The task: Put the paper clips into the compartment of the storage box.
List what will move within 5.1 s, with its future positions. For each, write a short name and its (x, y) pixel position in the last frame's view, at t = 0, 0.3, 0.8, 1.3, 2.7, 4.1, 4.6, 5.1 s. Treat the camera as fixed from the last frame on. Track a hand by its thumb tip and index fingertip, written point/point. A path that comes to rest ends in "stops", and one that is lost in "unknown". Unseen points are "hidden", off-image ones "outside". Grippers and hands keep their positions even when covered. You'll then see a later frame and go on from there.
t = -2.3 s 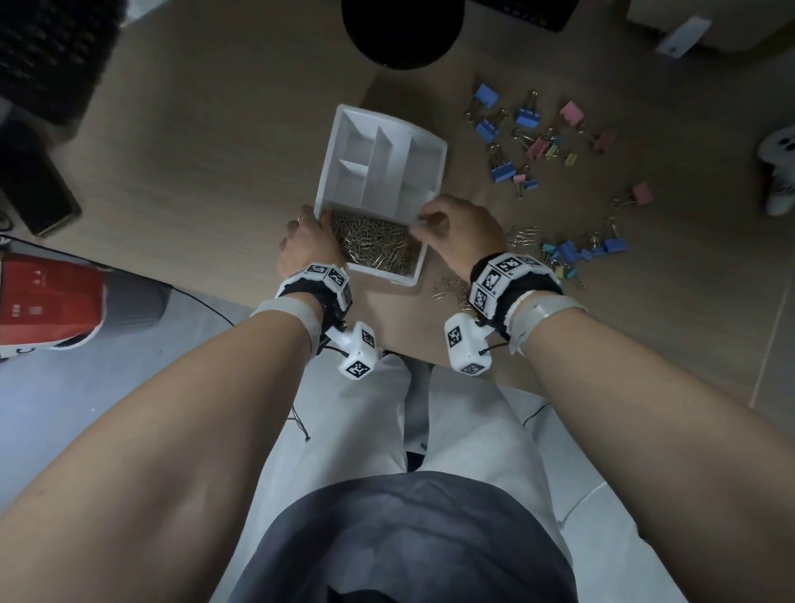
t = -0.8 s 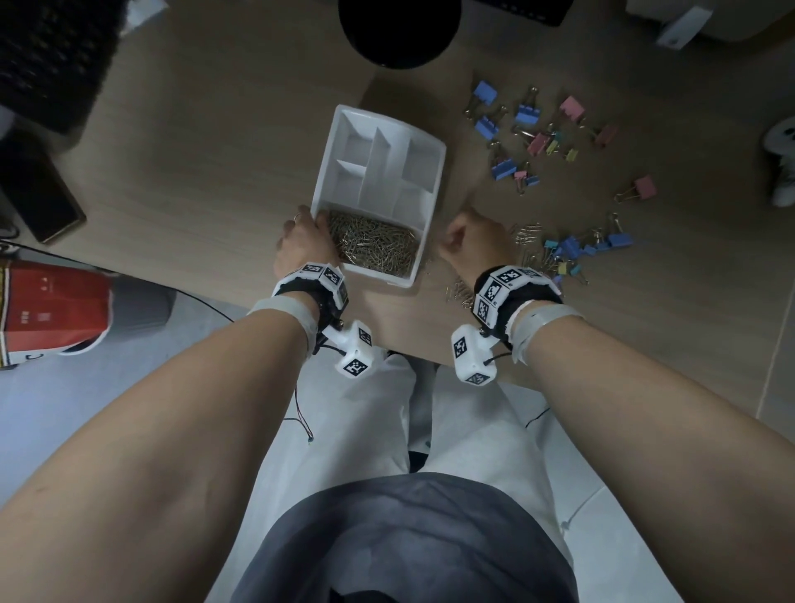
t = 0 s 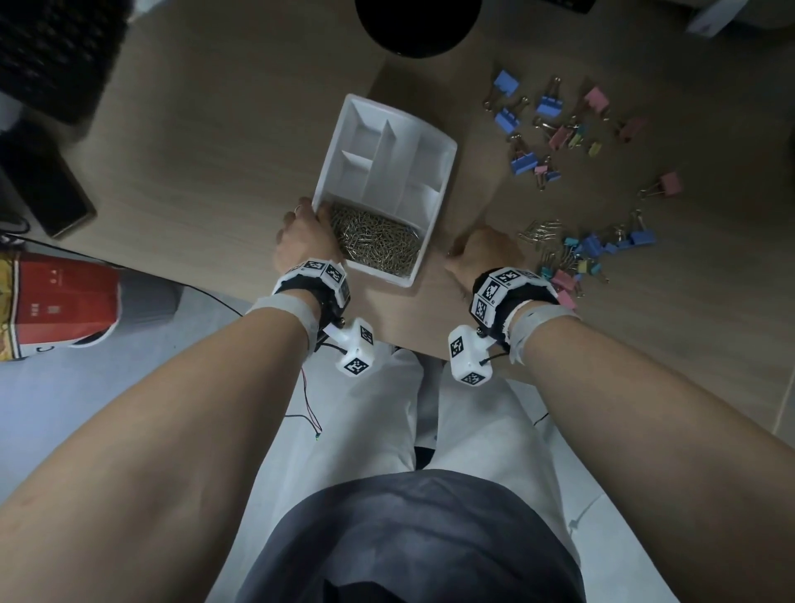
bunch of silver paper clips: (542, 231) (542, 231) (518, 244) (493, 256) (480, 250) hidden hidden hidden
left hand: (323, 200)/(307, 205) (322, 202)/(308, 208) (360, 191)/(340, 196) stops
right hand: (446, 256)/(454, 257) (422, 241)/(425, 238) (517, 238)/(549, 227) (476, 254)/(503, 233) (491, 257)/(480, 255) (470, 247)/(471, 244) (488, 246)/(483, 248) (489, 266)/(498, 239)

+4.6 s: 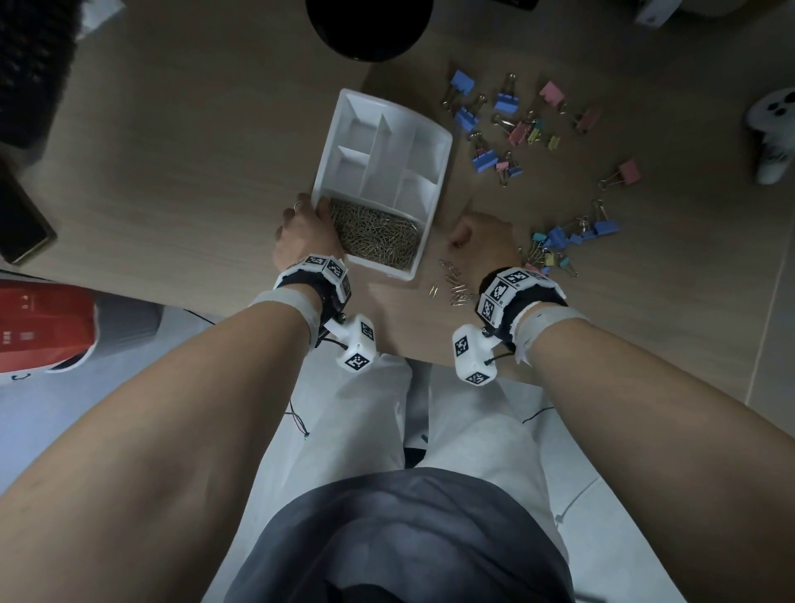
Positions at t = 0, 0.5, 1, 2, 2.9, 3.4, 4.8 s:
bunch of silver paper clips: (456, 291) (456, 291) (457, 270) (393, 226) hidden hidden hidden
right hand: (454, 245)/(450, 247) (456, 265)/(465, 238) (452, 283)/(450, 270) (385, 240)/(390, 221) (466, 264)/(463, 257) (461, 256)/(465, 259) (442, 260)/(438, 255)

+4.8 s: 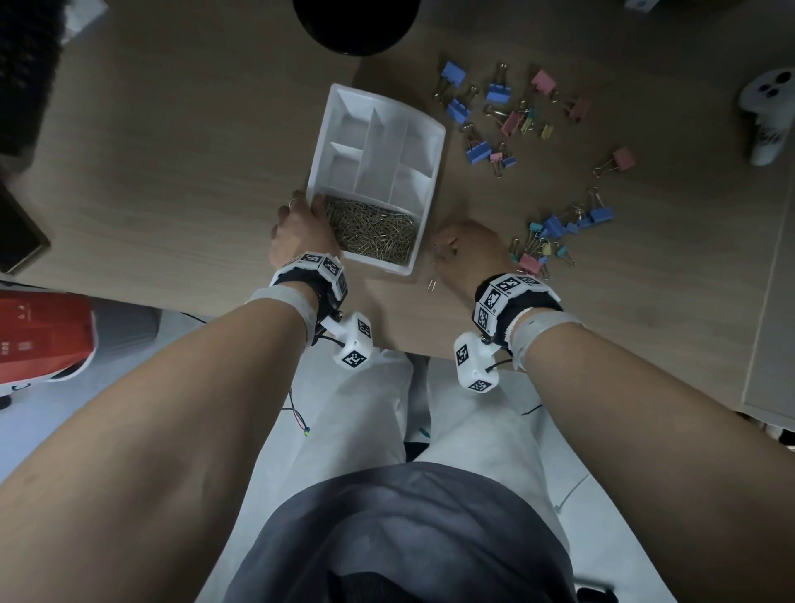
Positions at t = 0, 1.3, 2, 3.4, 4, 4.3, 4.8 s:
left hand: (315, 194)/(300, 201) (317, 198)/(299, 206) (299, 175)/(285, 190) (300, 182)/(283, 190) (303, 199)/(286, 208) (314, 210)/(296, 215) (352, 218)/(325, 223)
right hand: (440, 254)/(435, 249) (423, 262)/(452, 271) (453, 264)/(449, 266) (419, 260)/(417, 257) (413, 242)/(409, 239) (421, 232)/(419, 232) (512, 272)/(517, 248)

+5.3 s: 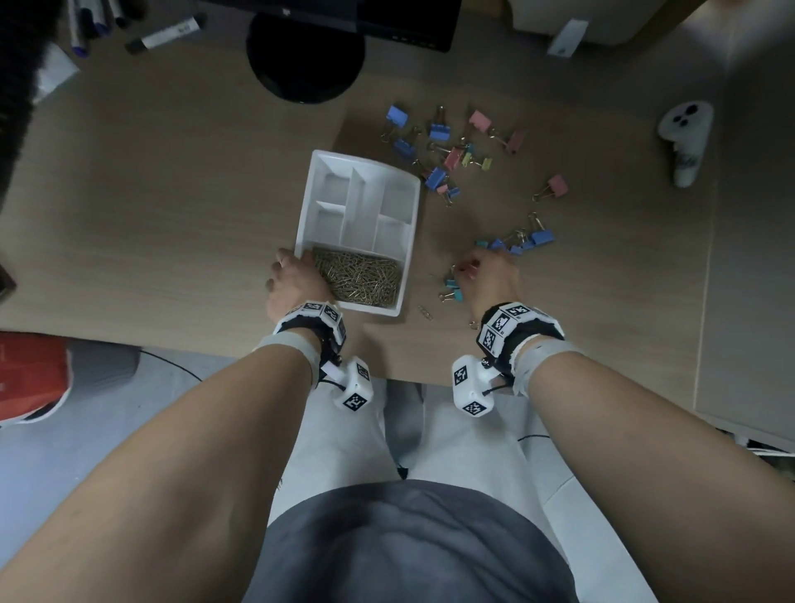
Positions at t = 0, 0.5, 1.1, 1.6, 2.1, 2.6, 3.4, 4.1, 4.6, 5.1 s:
pink binder clip: (470, 267) (461, 194) stops
blue binder clip: (500, 250) (500, 250) (500, 250) (500, 250) (500, 250) (500, 250) (487, 265) hidden hidden (491, 263)
small teal binder clip: hidden hidden hidden hidden (444, 283) (446, 284) (427, 226) stops
left hand: (305, 251)/(284, 259) (304, 251)/(287, 263) (305, 259)/(283, 267) (305, 267)/(288, 278) (307, 269)/(292, 282) (307, 270)/(293, 283) (318, 276)/(299, 286) (319, 277)/(306, 292) (321, 283)/(302, 294) (328, 290)/(311, 301)
right hand: (460, 273)/(455, 269) (441, 277)/(444, 271) (421, 315)/(430, 306) (433, 307)/(430, 303) (445, 288)/(452, 269) (447, 295)/(452, 281) (479, 281)/(485, 266) (464, 247)/(470, 255) (463, 253)/(463, 253) (515, 280)/(515, 272)

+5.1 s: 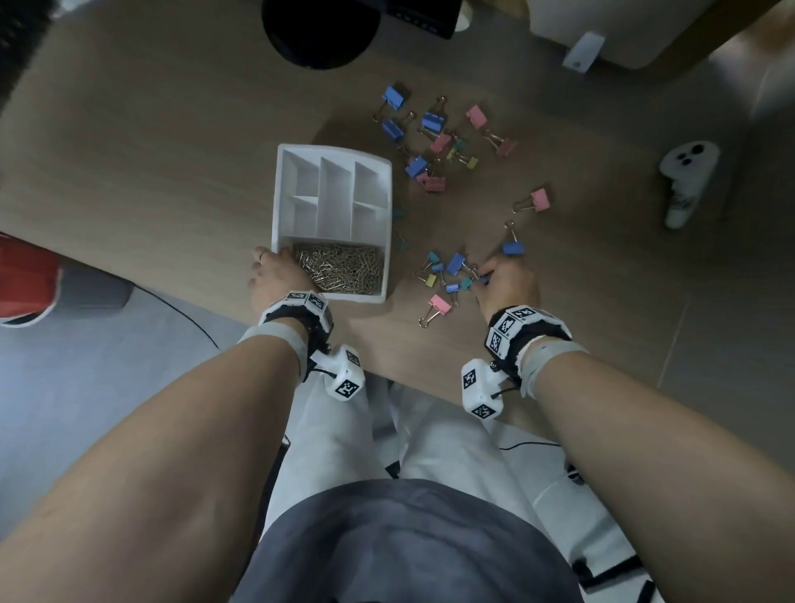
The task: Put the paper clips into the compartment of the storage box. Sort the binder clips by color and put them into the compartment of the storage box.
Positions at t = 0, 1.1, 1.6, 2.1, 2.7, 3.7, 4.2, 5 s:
white storage box: (333, 223) (333, 223) (316, 212) (281, 193) (267, 191) stops
large blue binder clip: (394, 97) (394, 97) (394, 97) (394, 97) (394, 97) (404, 162) (390, 189) (389, 183)
large blue binder clip: (393, 129) (393, 129) (393, 129) (393, 129) (393, 129) (421, 197) (431, 205) (436, 208)
large blue binder clip: (416, 167) (416, 167) (416, 167) (416, 167) (416, 167) (416, 167) (416, 167) (451, 230)
large pink binder clip: (476, 116) (476, 116) (476, 116) (476, 116) (476, 116) (468, 163) (485, 184) (485, 184)
small yellow binder clip: (472, 163) (472, 163) (472, 163) (472, 163) (472, 163) (472, 184) (470, 211) hidden
left hand: (279, 251)/(264, 260) (283, 252)/(273, 260) (257, 235)/(246, 246) (216, 219)/(198, 220) (356, 204)/(370, 188) (411, 195)/(418, 167) (400, 220)/(386, 183) (451, 221)/(431, 204)
right hand: (476, 286)/(477, 278) (473, 267)/(477, 253) (424, 261)/(431, 235) (388, 240)/(398, 225) (462, 242)/(460, 209) (463, 206)/(461, 182) (479, 234)/(486, 206) (449, 238)/(464, 217)

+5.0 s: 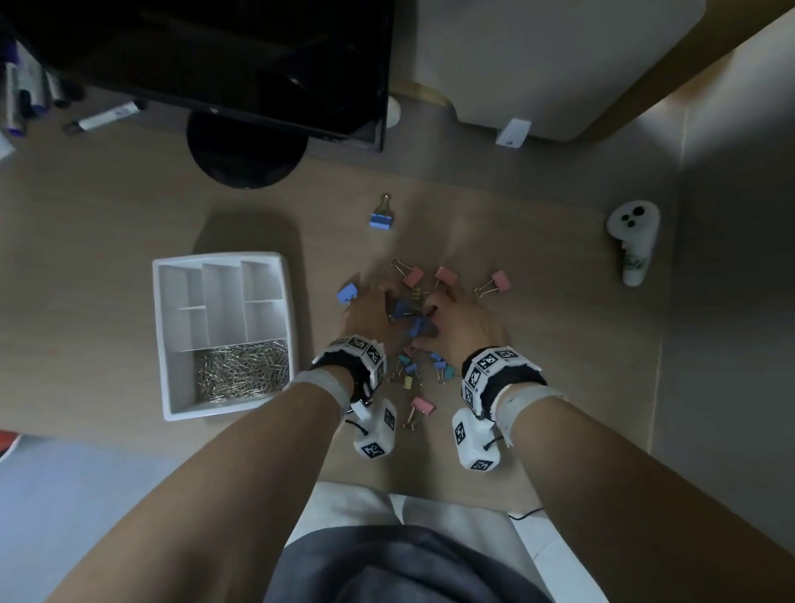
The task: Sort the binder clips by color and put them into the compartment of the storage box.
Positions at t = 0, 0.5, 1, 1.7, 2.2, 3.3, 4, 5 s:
large blue binder clip: (348, 293) (351, 295) (348, 293) (328, 287) hidden hidden hidden hidden
large blue binder clip: (400, 308) hidden hidden (356, 302) (353, 282) hidden (407, 328) (381, 329)
large blue binder clip: (380, 220) (380, 220) (380, 220) (380, 220) (380, 220) (375, 267) (361, 283) (361, 283)
large blue binder clip: (419, 327) (407, 315) hidden hidden hidden hidden (385, 342) (370, 336)
large pink binder clip: (412, 276) (412, 276) (412, 284) (410, 277) hidden hidden (404, 316) (376, 317)
left hand: (417, 322)/(394, 304) (370, 308)/(356, 301) (357, 311)/(352, 307) (352, 292)/(349, 295) (348, 247)/(379, 262) (341, 248)/(376, 275) (405, 287)/(414, 313) (378, 297)/(386, 312)
right hand: (418, 341)/(429, 314) (407, 334)/(400, 302) (413, 287)/(418, 279) (404, 287)/(414, 265) (360, 275)/(374, 268) (356, 280)/(373, 261) (495, 309)/(485, 288) (443, 302)/(436, 275)

